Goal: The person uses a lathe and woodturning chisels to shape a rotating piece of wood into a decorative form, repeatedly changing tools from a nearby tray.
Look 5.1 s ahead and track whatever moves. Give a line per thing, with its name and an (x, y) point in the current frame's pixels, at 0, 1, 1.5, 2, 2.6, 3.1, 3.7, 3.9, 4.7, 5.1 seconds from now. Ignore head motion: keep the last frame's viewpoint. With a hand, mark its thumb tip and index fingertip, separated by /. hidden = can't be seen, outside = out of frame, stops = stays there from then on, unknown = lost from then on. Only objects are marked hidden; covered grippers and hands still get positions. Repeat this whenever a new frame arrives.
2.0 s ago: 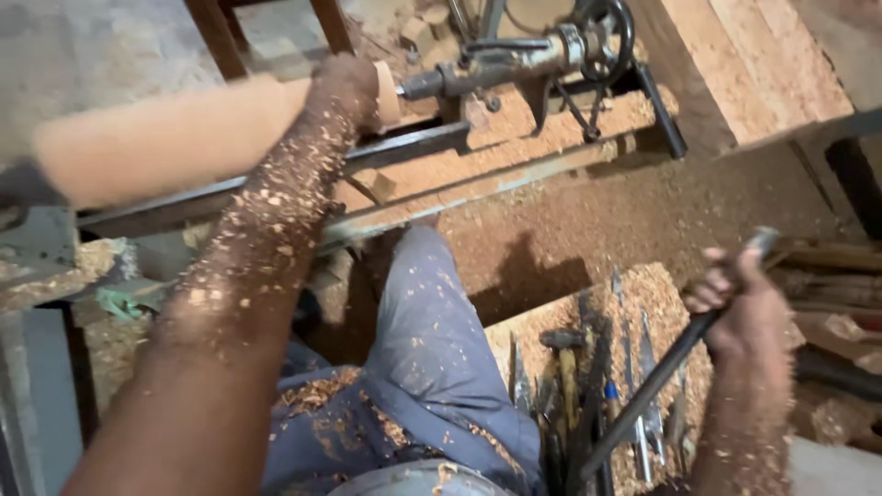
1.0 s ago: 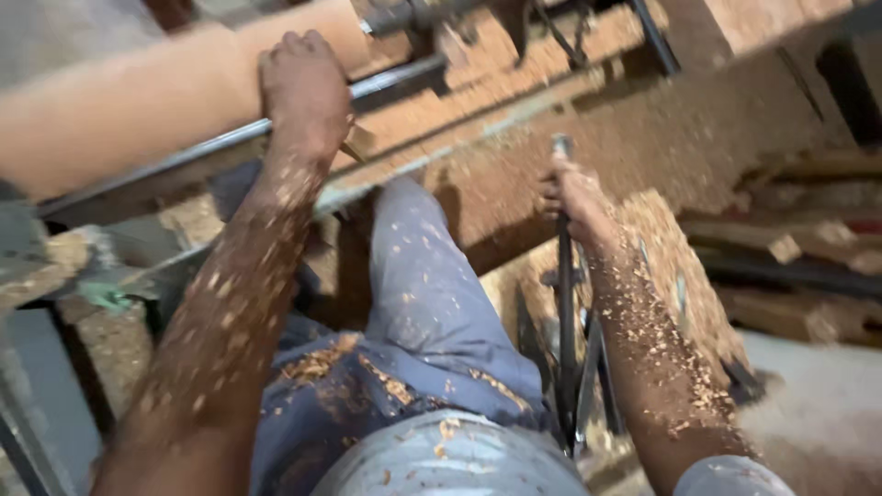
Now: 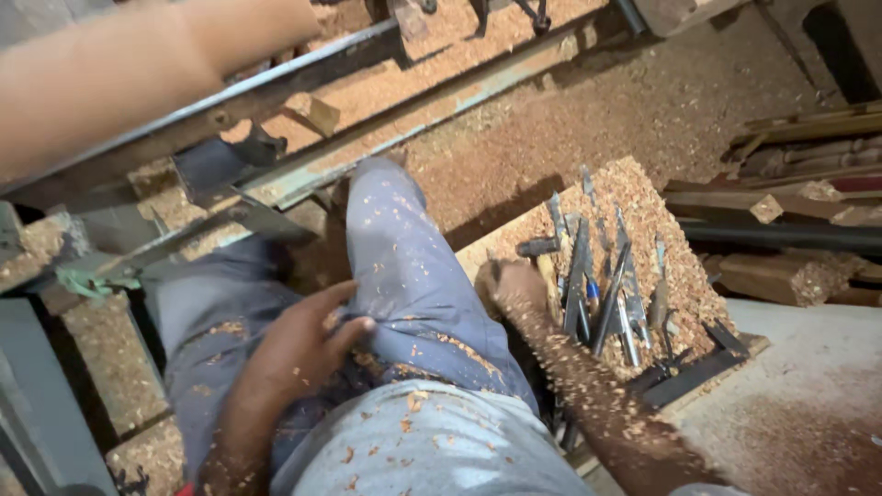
long flat steel chisel with pointed tang: (513, 331) (92, 266) (97, 212) (72, 187) (128, 210) (108, 193) (87, 236) (75, 236) (68, 223) (91, 236)
left hand: (370, 324)/(357, 283) (324, 237)/(359, 244) (332, 215)/(360, 225) (352, 204)/(375, 201) (322, 216)/(342, 233) (351, 201)/(380, 206) (284, 227)/(307, 249) (273, 229)/(299, 253) (284, 221)/(305, 245) (273, 229)/(300, 254)
right hand: (484, 272)/(503, 273) (231, 88)/(234, 119) (217, 74)/(224, 113) (206, 74)/(218, 103) (223, 69)/(234, 104) (215, 73)/(226, 108) (242, 61)/(239, 100) (248, 56)/(241, 100) (237, 60)/(235, 101) (244, 64)/(241, 104)

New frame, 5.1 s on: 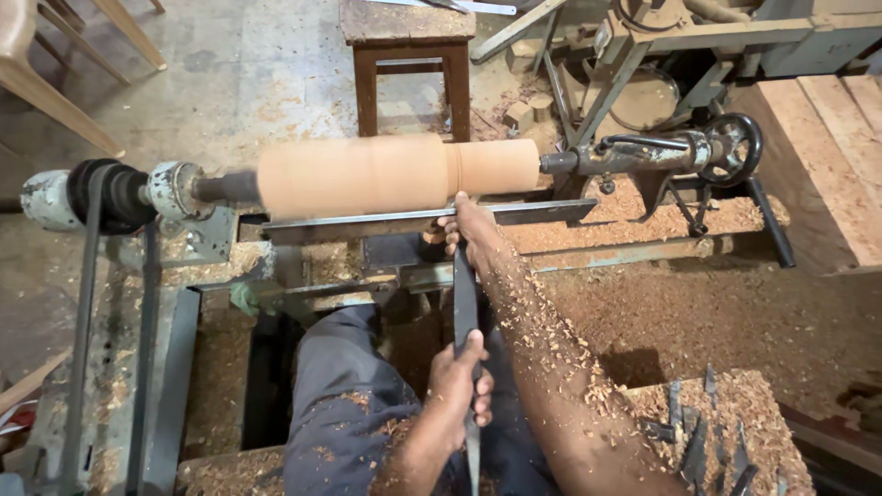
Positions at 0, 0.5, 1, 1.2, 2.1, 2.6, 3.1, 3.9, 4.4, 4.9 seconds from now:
long flat steel chisel with pointed tang: (467, 338) (501, 336) (504, 333) (499, 332) (469, 334) (510, 330) (507, 331) (519, 332) (444, 336) (499, 335)
left hand: (475, 332)/(483, 358) (513, 329)/(520, 348) (511, 321)/(521, 339) (506, 327)/(513, 353) (476, 327)/(486, 352) (517, 321)/(531, 338) (515, 328)/(528, 351) (529, 322)/(544, 327) (459, 323)/(463, 350) (508, 326)/(516, 351)

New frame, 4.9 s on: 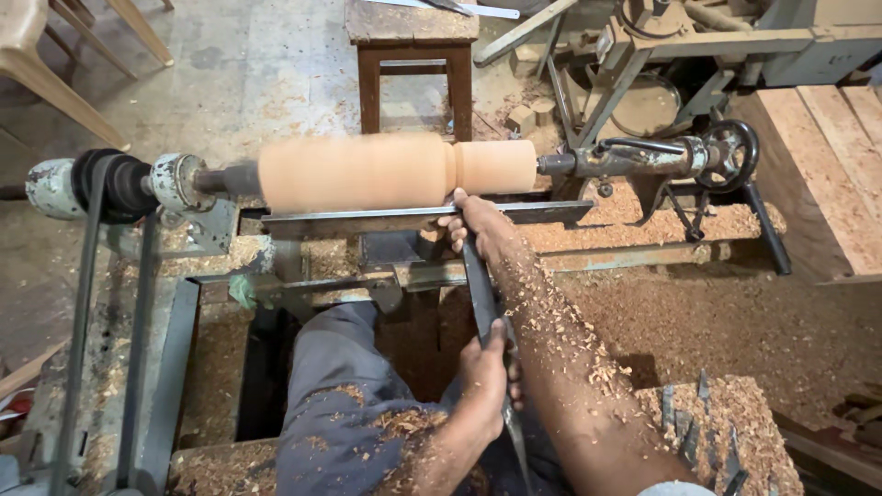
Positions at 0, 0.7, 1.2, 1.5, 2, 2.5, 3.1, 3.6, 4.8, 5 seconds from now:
long flat steel chisel with pointed tang: (489, 332) (462, 330) (492, 326) (495, 325) (432, 328) (457, 332) (530, 328) (555, 321) (536, 320) (556, 321)
left hand: (499, 323)/(505, 349) (470, 321)/(478, 348) (499, 317)/(509, 344) (504, 315)/(514, 342) (445, 320)/(447, 347) (465, 328)/(471, 355) (546, 321)/(547, 349) (569, 314)/(576, 339) (557, 315)/(557, 345) (576, 309)/(578, 332)
right hand: (456, 190)/(448, 216) (458, 186)/(448, 203) (457, 186)/(447, 215) (459, 187)/(449, 212) (467, 187)/(446, 211) (465, 188)/(447, 214) (532, 186)/(512, 210) (527, 185)/(512, 206) stops

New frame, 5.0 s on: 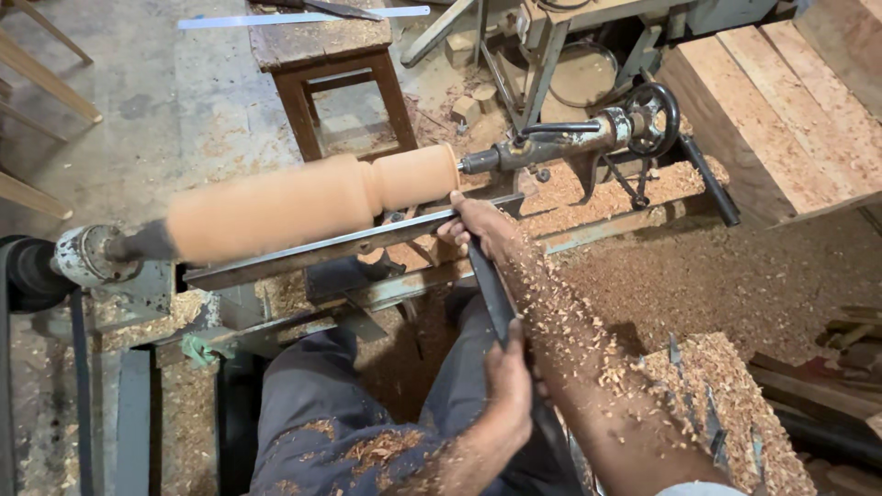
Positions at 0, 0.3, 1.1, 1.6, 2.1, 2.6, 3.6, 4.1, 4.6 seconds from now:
long flat steel chisel with pointed tang: (506, 328) (533, 326) (479, 336) (470, 335) (496, 331) (493, 326) (507, 330) (512, 323) (512, 323)
left hand: (515, 317)/(524, 338) (530, 313)/(545, 331) (492, 329)/(498, 356) (479, 332)/(488, 359) (507, 325)/(513, 358) (505, 322)/(516, 354) (522, 326)/(536, 357) (526, 315)/(544, 346) (530, 319)/(542, 346)

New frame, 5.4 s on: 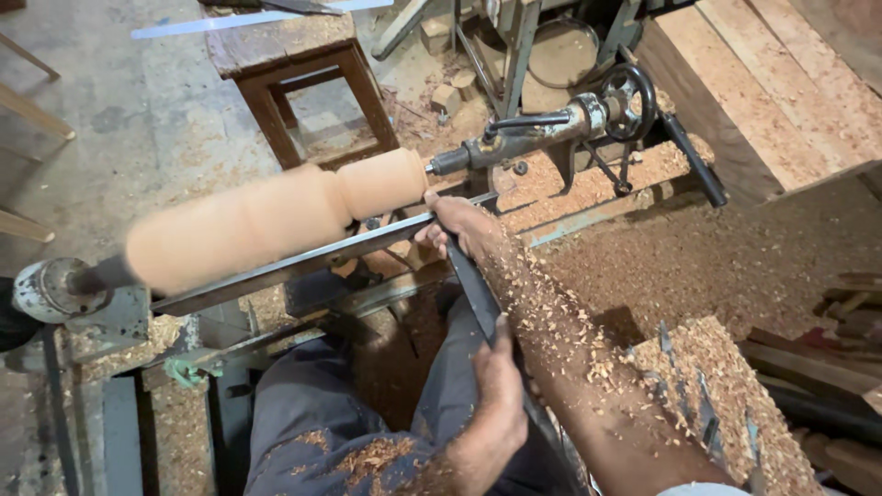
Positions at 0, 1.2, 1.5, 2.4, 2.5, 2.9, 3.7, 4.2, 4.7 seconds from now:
long flat steel chisel with pointed tang: (492, 324) (489, 324) (492, 324) (450, 350) (448, 349) (451, 342) (431, 346) (454, 341) (472, 336)
left hand: (500, 321)/(518, 342) (500, 322)/(518, 347) (504, 322)/(524, 344) (458, 350)/(470, 373) (454, 348)/(466, 371) (458, 340)/(466, 363) (436, 346)/(446, 372) (462, 339)/(474, 368) (480, 337)/(496, 354)
right hand: (436, 190)/(428, 220) (427, 190)/(420, 220) (430, 198)/(428, 233) (411, 207)/(399, 243) (411, 205)/(400, 242) (411, 201)/(403, 227) (422, 199)/(409, 225) (409, 201)/(402, 223) (402, 203)/(397, 233)

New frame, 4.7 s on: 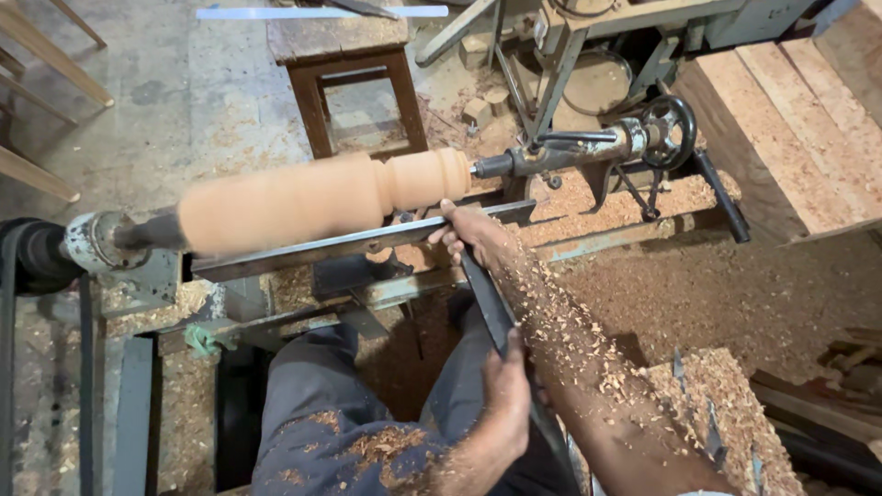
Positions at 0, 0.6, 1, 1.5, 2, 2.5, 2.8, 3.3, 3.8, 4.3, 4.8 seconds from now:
long flat steel chisel with pointed tang: (503, 335) (519, 336) (499, 335) (471, 343) (475, 344) (474, 344) (453, 343) (518, 340) (492, 334) (522, 336) (511, 338)
left hand: (513, 335)/(527, 354) (527, 330)/(545, 339) (511, 330)/(526, 356) (481, 340)/(489, 362) (486, 342)/(492, 365) (484, 340)/(492, 364) (462, 338)/(469, 363) (525, 331)/(539, 339) (503, 330)/(511, 357) (528, 330)/(542, 344) (521, 332)/(535, 357)
right hand: (444, 199)/(436, 227) (450, 203)/(443, 232) (446, 200)/(438, 229) (458, 197)/(446, 213) (452, 201)/(441, 222) (456, 200)/(442, 227) (463, 198)/(445, 224) (443, 207)/(442, 243) (453, 196)/(440, 223) (442, 209)/(441, 246) (453, 201)/(445, 232)

